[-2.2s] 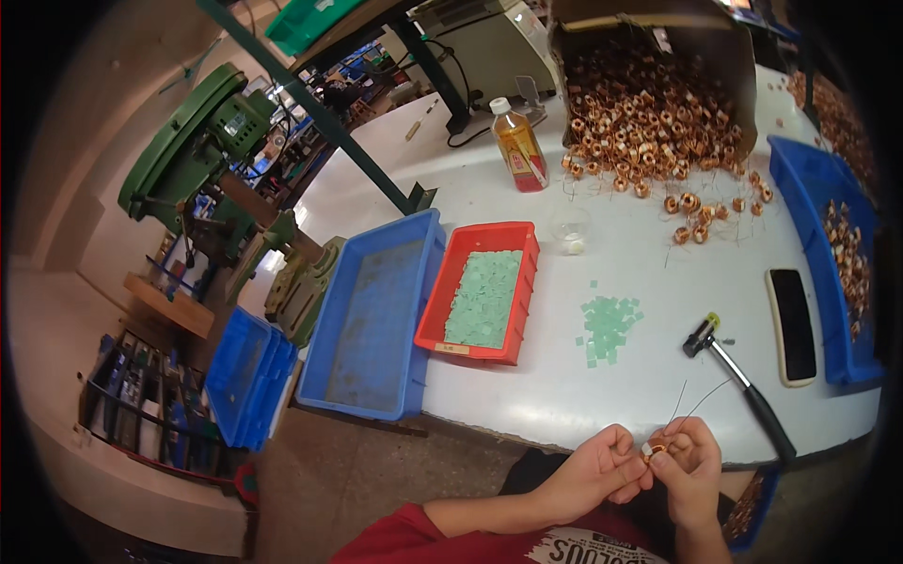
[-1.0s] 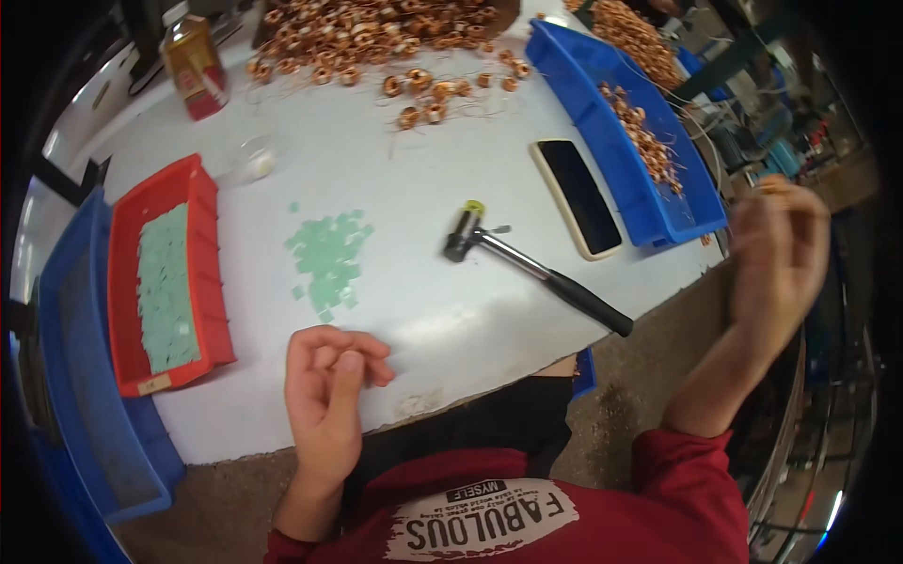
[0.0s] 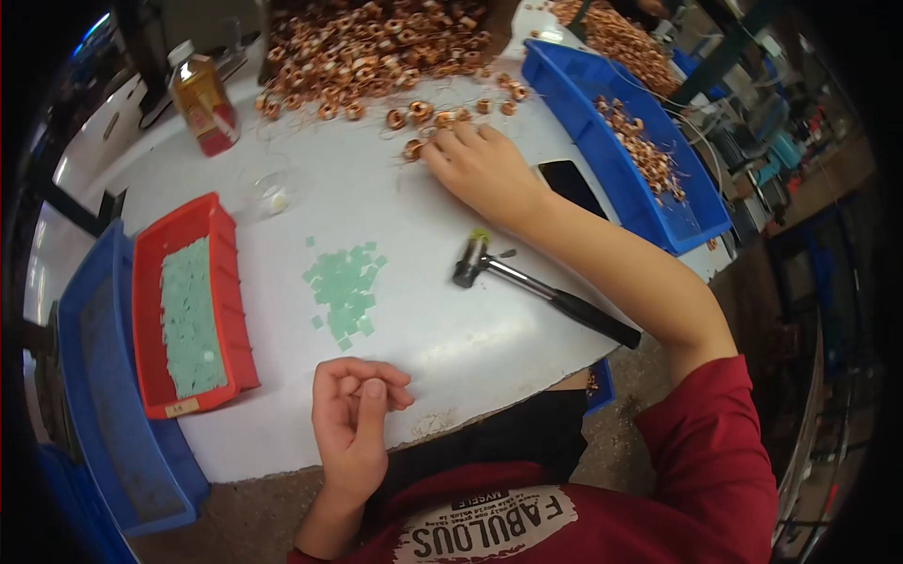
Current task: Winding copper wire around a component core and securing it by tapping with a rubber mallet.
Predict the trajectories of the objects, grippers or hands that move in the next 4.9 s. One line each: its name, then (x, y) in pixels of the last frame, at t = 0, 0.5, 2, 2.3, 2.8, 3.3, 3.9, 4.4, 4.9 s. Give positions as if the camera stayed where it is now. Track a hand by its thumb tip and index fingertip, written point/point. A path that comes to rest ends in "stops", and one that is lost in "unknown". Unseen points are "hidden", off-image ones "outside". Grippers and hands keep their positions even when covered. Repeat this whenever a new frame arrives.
copper-wound toroid coil: hidden hidden hidden (511, 54) (470, 395) (472, 412) (458, 413) (479, 435) (483, 445)
left hand: (376, 382)/(371, 372) (367, 380)/(363, 371) (388, 382)/(383, 372) (385, 380)/(383, 369) (446, 398)/(462, 365) (461, 420)/(469, 380) (465, 433)/(467, 388) (487, 443)/(486, 409) (503, 453)/(495, 421)
right hand: (449, 170)/(440, 154) (452, 130)/(440, 107) (441, 118)/(441, 89) (511, 56)/(505, 31) (466, 420)/(501, 402) (495, 461)/(491, 444) (500, 468)/(512, 466) (499, 421)/(484, 408) (515, 472)/(505, 455)

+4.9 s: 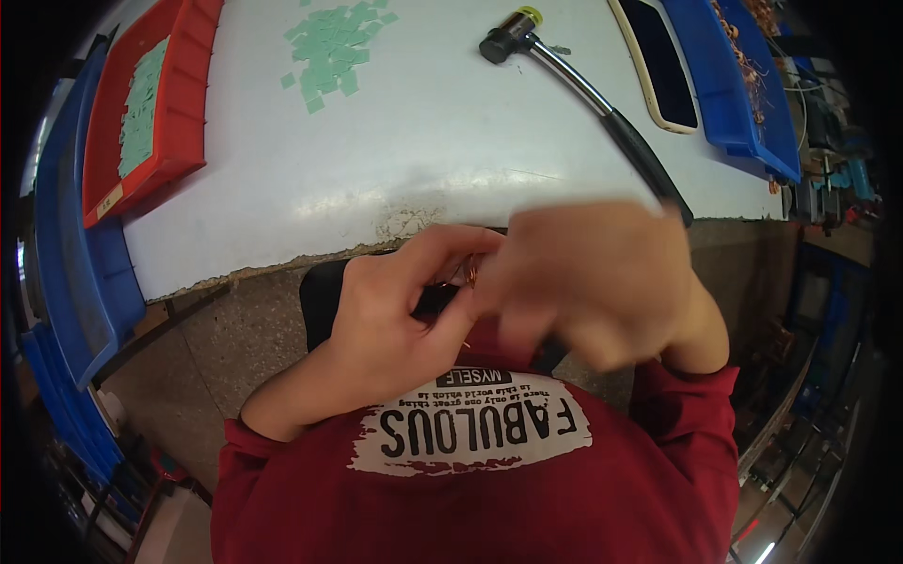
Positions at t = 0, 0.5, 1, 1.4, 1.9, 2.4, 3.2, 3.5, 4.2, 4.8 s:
copper-wound toroid coil: (471, 269) (483, 277) (444, 238) (412, 224) (444, 247) (462, 258) (465, 274) (481, 291) (336, 158) (350, 187)
left hand: (496, 294)/(496, 244) (485, 291)/(490, 248) (413, 227)/(464, 199) (392, 233)/(429, 184) (412, 246)/(462, 205) (483, 273)/(451, 177) (487, 297)/(412, 273) (507, 303)/(448, 276) (259, 155)/(360, 109) (298, 182)/(370, 155)
right hand: (510, 322)/(501, 292) (514, 140)/(507, 226) (483, 327)/(484, 224) (421, 379)/(432, 338) (498, 321)/(506, 325) (531, 92)/(499, 149) (525, 184)/(521, 187) (497, 193)/(515, 199) (385, 276)/(375, 191) (443, 207)/(446, 194)

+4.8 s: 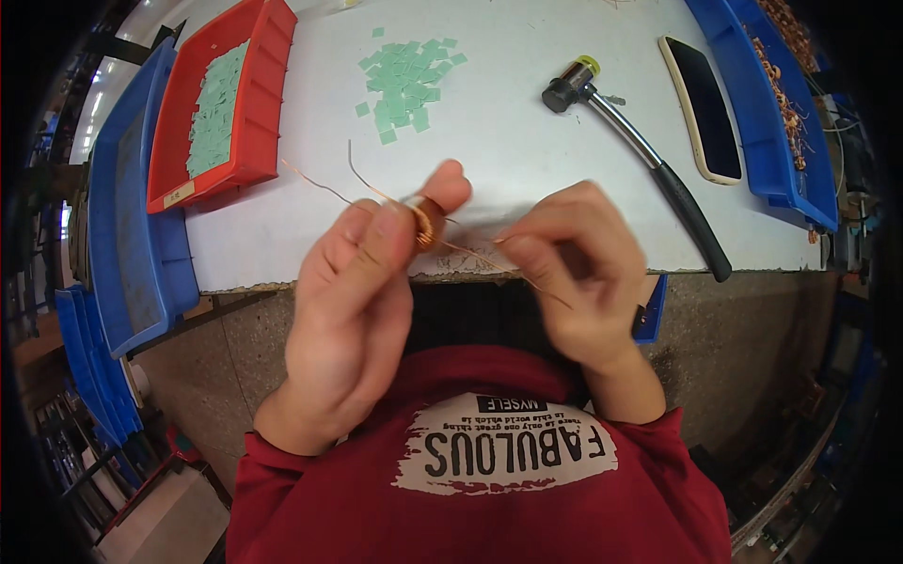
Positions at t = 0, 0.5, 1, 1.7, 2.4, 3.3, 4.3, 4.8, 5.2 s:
copper-wound toroid coil: (422, 223) (416, 215) (477, 244) (523, 262) (429, 271) (488, 273) (481, 297) (472, 296) (486, 272)
small pale green square spacer: hidden hidden hidden hidden (456, 53) (538, 284) (485, 305) (489, 305) (496, 282)
left hand: (379, 214)/(443, 196) (376, 206)/(396, 213) (498, 255)/(444, 191) (531, 282)/(528, 269) (432, 274)/(465, 293) (485, 289)/(496, 320) (460, 325)/(485, 338) (454, 329)/(459, 349) (467, 307)/(479, 323)
right hand: (503, 249)/(507, 238) (488, 270)/(494, 260) (625, 224)/(601, 171) (546, 203)/(537, 228) (479, 54)/(479, 41) (544, 293)/(543, 274) (504, 303)/(487, 300) (504, 302)/(486, 295) (526, 287)/(504, 266)

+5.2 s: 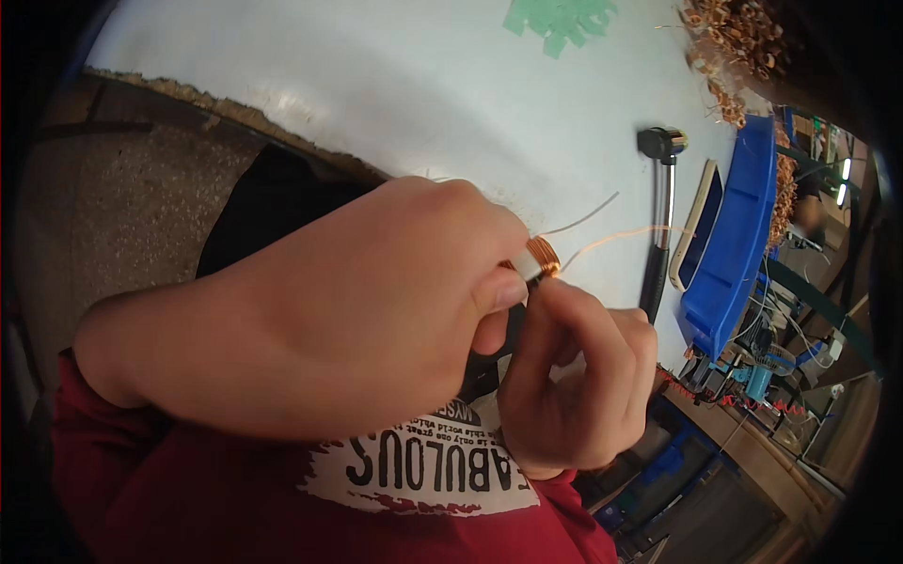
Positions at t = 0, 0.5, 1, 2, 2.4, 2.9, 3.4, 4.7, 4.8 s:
copper-wound toroid coil: (538, 259) (544, 252) (501, 199) (499, 235) (500, 233) (496, 234) (515, 318) (539, 288) (538, 273)
rubber mallet with black handle: (662, 220) (662, 221) (683, 234) (621, 310) (711, 399) (675, 291) (661, 209) (652, 235) (652, 235)
small pale green square spacer: (539, 278) hidden hidden (506, 239) (507, 239) (503, 240) (517, 330) hidden hidden
left hand: (487, 289)/(483, 313) (573, 293)/(553, 290) (536, 213)/(509, 252) (484, 234)/(504, 249) (485, 233)/(495, 256) (481, 238)/(495, 253) (512, 359)/(497, 329) (545, 315)/(535, 301) (546, 276)/(533, 283)
right hand: (546, 294)/(580, 271) (657, 308)/(680, 292) (668, 286)/(678, 279) (608, 351)/(609, 334) (665, 415)/(644, 361) (648, 334)/(635, 324) (654, 253)/(679, 257) (661, 297)/(595, 256) (664, 313)/(596, 253)

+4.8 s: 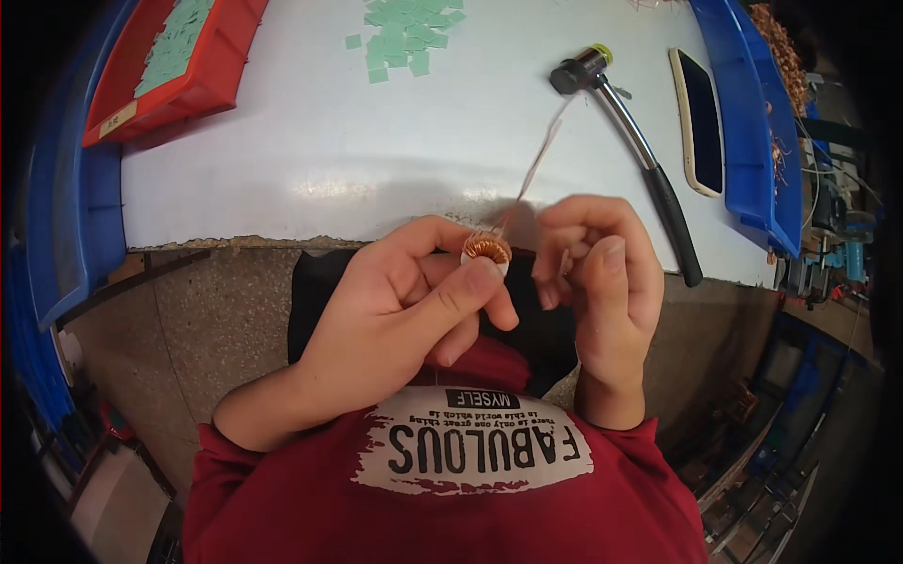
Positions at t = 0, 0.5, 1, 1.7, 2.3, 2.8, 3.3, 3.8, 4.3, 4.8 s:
copper-wound toroid coil: (485, 254) (515, 256) (515, 270) (867, 283) hidden hidden hidden hidden hidden hidden
copper-wound toroid coil: hidden hidden hidden hidden hidden hidden hidden hidden (604, 154) (553, 196)
left hand: (480, 256)/(497, 263) (457, 230)/(503, 236) (492, 270)/(494, 212) (425, 175)/(427, 137) (433, 190)/(438, 158) (415, 184)/(420, 159) (409, 184)/(410, 159) (424, 185)/(427, 164) (570, 104)/(562, 41) (533, 119)/(550, 104)
right hand: (613, 237)/(544, 211) (515, 291)/(552, 196) (513, 294)/(554, 214) unknown

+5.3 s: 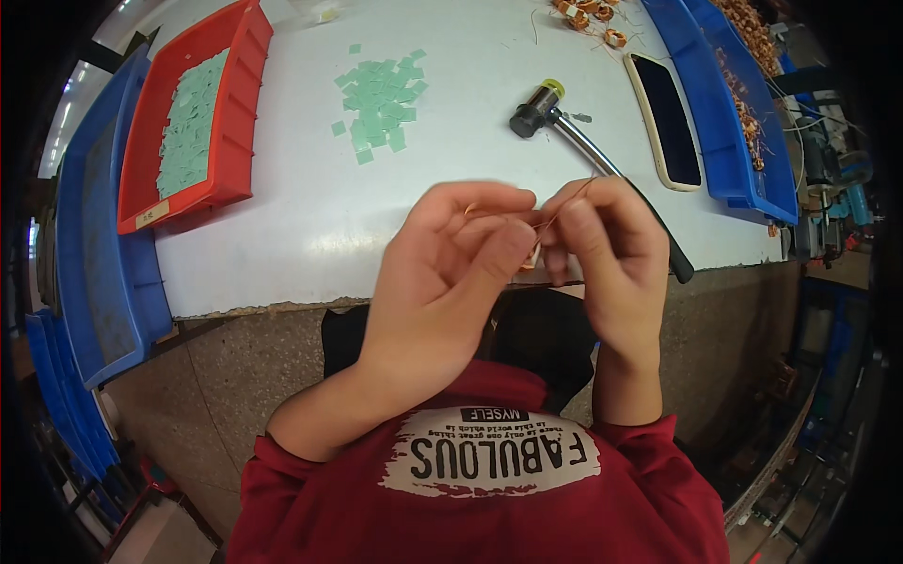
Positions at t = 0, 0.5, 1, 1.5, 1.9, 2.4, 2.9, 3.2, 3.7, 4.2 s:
copper-wound toroid coil: (528, 254) (519, 238) (522, 251) (510, 287) (494, 303) (500, 338) (491, 351) (449, 282) (438, 280) (455, 280)
left hand: (517, 231)/(508, 183) (485, 198)/(469, 202) (520, 288)/(514, 232) (500, 342)/(485, 215) (462, 337)/(495, 241) (471, 370)/(509, 295) (468, 386)/(486, 300) (452, 327)/(416, 252) (445, 324)/(409, 259) (464, 307)/(432, 207)
right hand: (567, 219)/(554, 201) (577, 196)/(547, 219) (534, 227)/(529, 213) (556, 245)/(551, 240) (547, 259)/(544, 256) (553, 251)/(564, 240) (508, 258)/(498, 247) (489, 435)/(528, 313) (487, 360)/(495, 377) (503, 363)/(511, 344)

